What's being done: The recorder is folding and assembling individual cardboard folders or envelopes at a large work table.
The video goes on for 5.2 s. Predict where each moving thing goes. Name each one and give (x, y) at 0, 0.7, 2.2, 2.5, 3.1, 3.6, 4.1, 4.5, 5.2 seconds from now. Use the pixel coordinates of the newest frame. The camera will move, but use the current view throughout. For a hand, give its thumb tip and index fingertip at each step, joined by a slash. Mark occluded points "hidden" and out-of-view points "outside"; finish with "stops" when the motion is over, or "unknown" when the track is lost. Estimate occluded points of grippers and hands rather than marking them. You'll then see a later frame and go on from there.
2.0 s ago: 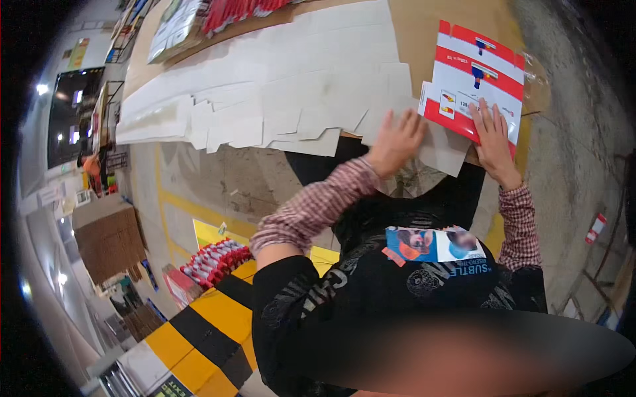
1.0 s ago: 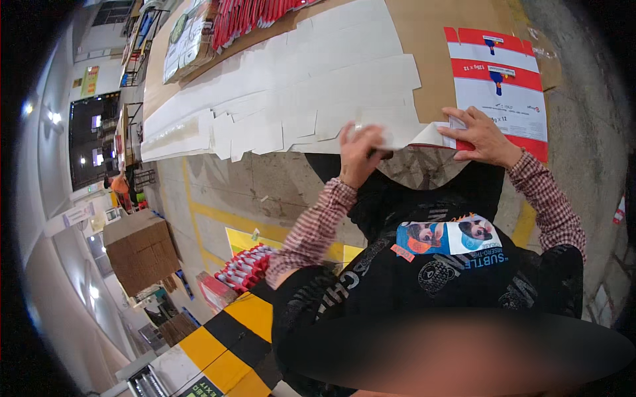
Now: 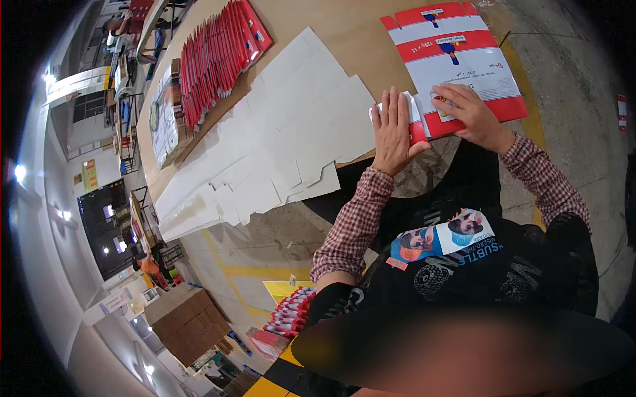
red and white printed carton: (452, 73) (455, 74) (257, 17) stops
red and white printed carton: (323, 99) (323, 99) (350, 83) (408, 83) (447, 67) (456, 66) (454, 65) (523, 63) (431, 68)
left hand: (437, 147)/(400, 95) (425, 120)/(419, 93) (444, 144)/(430, 108) (421, 150)/(414, 136) (432, 107)/(432, 104) (455, 134)/(451, 110) (466, 137)/(454, 104) (500, 158)/(504, 106) (381, 122)/(367, 110)
right hand: (453, 130)/(435, 101) (496, 109)/(500, 85) (387, 105)/(356, 79) (468, 136)/(440, 94) (493, 91)/(497, 87) (484, 89)/(468, 74) (486, 91)/(474, 71) (518, 87)/(524, 72) (461, 104)/(455, 74)

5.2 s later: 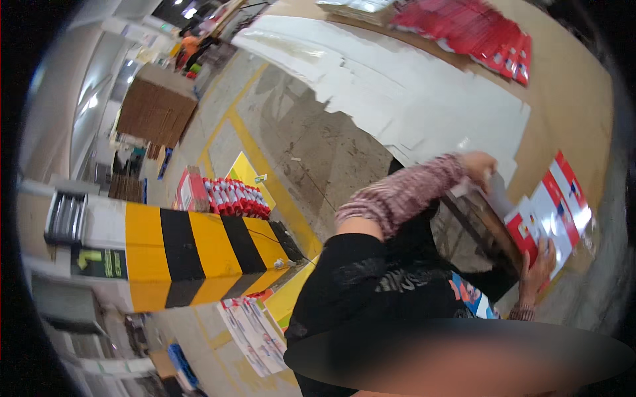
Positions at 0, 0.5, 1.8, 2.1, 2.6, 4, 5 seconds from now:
red and white printed carton: (547, 218) (553, 225) (546, 232) (546, 232) (545, 238) (536, 70) (529, 68)
red and white printed carton: (487, 134) (487, 134) (487, 134) (487, 134) (487, 134) (487, 134) (519, 165)
left hand: (485, 195)/(486, 179) (478, 193)/(483, 181) (481, 210)/(484, 190) (490, 246)/(512, 200) (492, 245)/(512, 207) (467, 235)/(490, 198) (482, 236)/(493, 202)
right hand: (527, 252)/(544, 237) (505, 216)/(522, 189) (485, 244)/(493, 222) (502, 253)/(519, 223) (494, 260)/(517, 233) (539, 72)/(545, 65) (534, 239)/(532, 219)

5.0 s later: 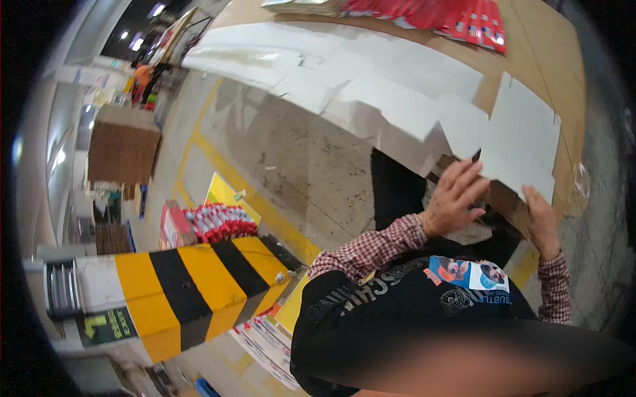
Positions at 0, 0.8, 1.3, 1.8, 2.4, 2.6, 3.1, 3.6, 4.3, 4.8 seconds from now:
red and white printed carton: (512, 139) (561, 190) (561, 195) (560, 200) (549, 172) (564, 180) (538, 175) (544, 198) stops
left hand: (484, 215)/(490, 179) (521, 213)/(527, 203) (511, 228)/(525, 215) (508, 217)/(521, 205) (494, 247)/(516, 227) (484, 198)/(484, 192) (453, 164)/(451, 153) (437, 190)/(430, 167) (481, 199)/(487, 185) (495, 222)/(508, 175)
right hand: (534, 205)/(528, 186) (532, 223)/(553, 206) (529, 232)/(548, 209) (529, 237)/(540, 216) (529, 221)/(539, 196) (541, 222)/(556, 198) (509, 203)/(518, 182) (488, 230)/(490, 201) (487, 230)/(489, 201) (503, 228)/(517, 201)

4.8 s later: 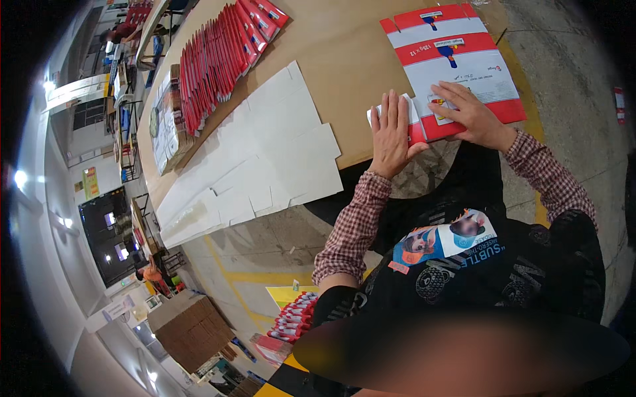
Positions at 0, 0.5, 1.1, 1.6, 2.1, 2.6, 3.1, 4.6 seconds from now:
red and white printed carton: (452, 74) (454, 70) (383, 44) (266, 13) (260, 21) stops
red and white printed carton: (283, 134) (283, 134) (283, 134) (277, 131) (369, 75) (448, 63) (461, 66) (431, 74)
left hand: (434, 147)/(400, 98) (427, 129)/(416, 98) (365, 138)/(337, 122) (351, 179)/(334, 162) (475, 144)/(469, 125) (418, 123)/(422, 101) (446, 133)/(447, 106) (408, 98)/(393, 85)
right hand: (452, 136)/(432, 107) (456, 127)/(448, 99) (447, 20)/(430, 2) (276, 7)/(277, 3) (458, 123)/(423, 97) (504, 111)/(498, 100) (480, 115)/(469, 79) (465, 87)/(455, 61)

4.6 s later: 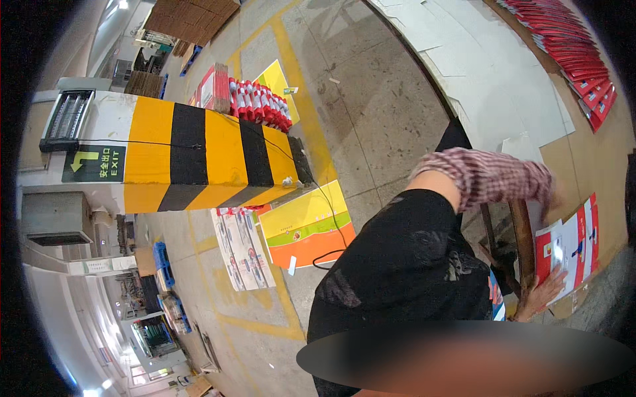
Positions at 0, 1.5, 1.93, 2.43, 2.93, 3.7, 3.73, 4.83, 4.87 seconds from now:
red and white printed carton: (564, 250) (568, 263) (572, 264) (568, 263) (581, 254) (591, 94) (594, 95) (611, 111) (611, 111)
red and white printed carton: (527, 114) (527, 114) (527, 114) (527, 114) (527, 114) (527, 114) (528, 95) (571, 248) (571, 250)
left hand: (536, 217)/(542, 202) (513, 242)/(544, 220) (518, 242)/(551, 212) (526, 241)/(549, 223) (539, 234)/(561, 220) (478, 156)/(496, 142) (475, 154)/(494, 141) (537, 205)/(557, 213) (531, 207)/(551, 217)
right hand: (542, 270)/(561, 265) (506, 256)/(527, 231) (515, 257)/(542, 240) (517, 254)/(535, 245) (550, 284)/(557, 274) (598, 112)/(601, 114) (594, 103)/(596, 106) (511, 281)/(537, 255) (514, 284)/(538, 259)

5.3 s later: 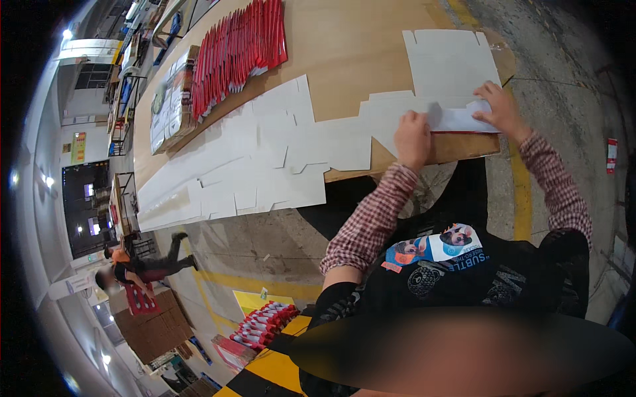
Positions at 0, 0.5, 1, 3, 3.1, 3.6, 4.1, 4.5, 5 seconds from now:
red and white printed carton: (444, 89) (459, 99) (506, 99) (436, 109) (438, 111) (441, 105) (443, 96) (394, 33) (331, 6)
left hand: (432, 130)/(427, 122) (406, 138)/(404, 126) (484, 201)/(486, 140) (413, 178)/(392, 139) (417, 180)/(390, 131) (415, 157)/(404, 125) (412, 143)/(405, 115) (416, 127)/(391, 98) (347, 193)/(325, 170)
right hand: (477, 113)/(477, 94) (466, 141)/(465, 107) (510, 132)/(517, 117) (427, 177)/(407, 153) (433, 169)/(414, 141) (427, 166)/(417, 137) (520, 113)/(522, 107) (444, 66)/(445, 47) (331, 9)/outside

